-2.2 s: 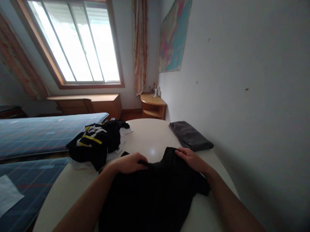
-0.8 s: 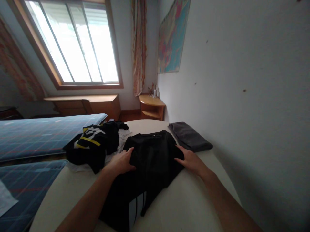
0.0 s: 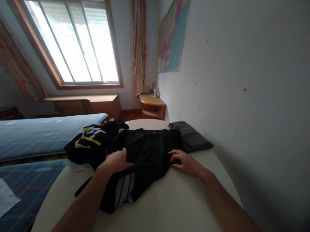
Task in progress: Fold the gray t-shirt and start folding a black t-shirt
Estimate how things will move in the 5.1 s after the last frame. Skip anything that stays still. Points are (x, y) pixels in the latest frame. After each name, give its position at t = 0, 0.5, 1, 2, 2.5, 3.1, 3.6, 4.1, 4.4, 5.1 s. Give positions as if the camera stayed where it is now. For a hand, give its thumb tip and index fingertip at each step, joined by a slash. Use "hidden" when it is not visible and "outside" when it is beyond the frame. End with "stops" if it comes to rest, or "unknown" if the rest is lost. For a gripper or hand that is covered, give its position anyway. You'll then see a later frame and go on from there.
black Nike t-shirt: (143, 161) (145, 150) (146, 153) (146, 153) (145, 154) (148, 153) (151, 150) (152, 152) (155, 154) (156, 157)
left hand: (131, 164)/(127, 156) (121, 136)/(120, 134) (136, 157)/(124, 137) (124, 142)/(118, 131) (115, 142)/(119, 137) (117, 140)/(119, 133) (115, 142)/(116, 130) (118, 143)/(118, 132) (119, 147)/(119, 137) (137, 185)/(138, 176)
right hand: (171, 166)/(170, 164) (187, 140)/(186, 138) (181, 148)/(181, 141) (186, 143)/(185, 138) (184, 147)/(184, 150) (192, 140)/(194, 133) (194, 137)/(192, 135) (186, 143)/(184, 137) (199, 140)/(198, 137) (166, 187)/(164, 176)

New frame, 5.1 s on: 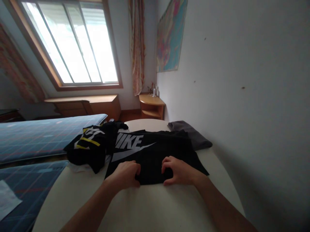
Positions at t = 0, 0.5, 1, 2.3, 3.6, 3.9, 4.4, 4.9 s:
black Nike t-shirt: (155, 157) (154, 152) (154, 152) (153, 157) (154, 177) (153, 180) (153, 181) (151, 183)
left hand: (136, 184)/(138, 176) (137, 175)/(140, 169) (138, 167)/(139, 168) (134, 184)/(136, 182) (137, 187)/(143, 178) (140, 187)/(143, 188) (136, 181)/(141, 170) (126, 157)/(128, 150)
right hand: (165, 186)/(163, 175) (163, 165)/(162, 166) (165, 163)/(162, 164) (166, 182)/(167, 182) (165, 183)/(162, 168) (169, 209)/(166, 196) (168, 181)/(165, 170) (162, 160)/(163, 151)

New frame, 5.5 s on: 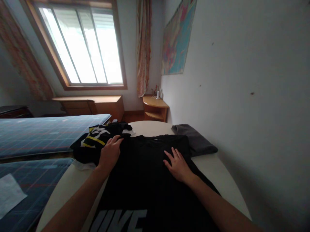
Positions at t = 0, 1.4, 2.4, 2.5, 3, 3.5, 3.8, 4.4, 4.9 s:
black Nike t-shirt: (151, 184) (149, 183) (150, 184) (150, 184) (150, 184) (150, 184) (150, 184) (150, 182) (145, 182)
left hand: (117, 145)/(124, 139) (148, 169)/(148, 159) (156, 166)/(156, 154) (156, 166)/(156, 154) (156, 165)/(156, 153) (158, 168)/(160, 156) (159, 168)/(159, 153) (160, 171)/(162, 157) (157, 166)/(165, 155)
right hand: (164, 161)/(165, 152) (168, 158)/(167, 150) (164, 164)/(168, 152) (164, 164)/(164, 154) (178, 158)/(175, 153) (186, 161)/(191, 166) (185, 161)/(184, 156) (180, 161)/(176, 155) (170, 170)/(165, 161)

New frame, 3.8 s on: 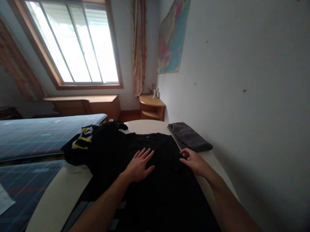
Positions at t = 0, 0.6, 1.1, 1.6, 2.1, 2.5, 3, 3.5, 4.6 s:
black Nike t-shirt: (145, 183) (145, 182) (140, 182) (138, 182) (137, 182) (136, 183) (136, 182) (136, 182) (152, 177)
left hand: (154, 167)/(155, 151) (155, 169)/(158, 156) (153, 165)/(160, 153) (155, 162)/(160, 154) (155, 163)/(160, 157) (151, 156)/(154, 153) (150, 157)/(152, 153) (152, 157)/(153, 149) (152, 156)/(151, 148)
right hand: (180, 158)/(180, 154) (175, 159)/(171, 153) (165, 168)/(160, 159) (159, 172)/(156, 167) (157, 174)/(157, 172) (154, 182)/(154, 175) (155, 188)/(144, 182) (152, 172)/(155, 158) (160, 149)/(159, 141)

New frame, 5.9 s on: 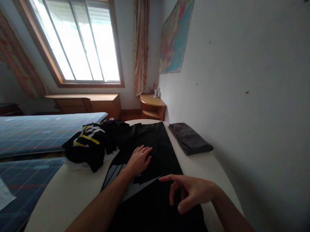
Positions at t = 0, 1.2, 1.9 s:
left hand: (150, 157)/(152, 148) (152, 151)/(152, 144) (157, 155)/(157, 145)
right hand: (183, 220)/(159, 180) (171, 168)/(168, 163) (185, 181)/(186, 178)

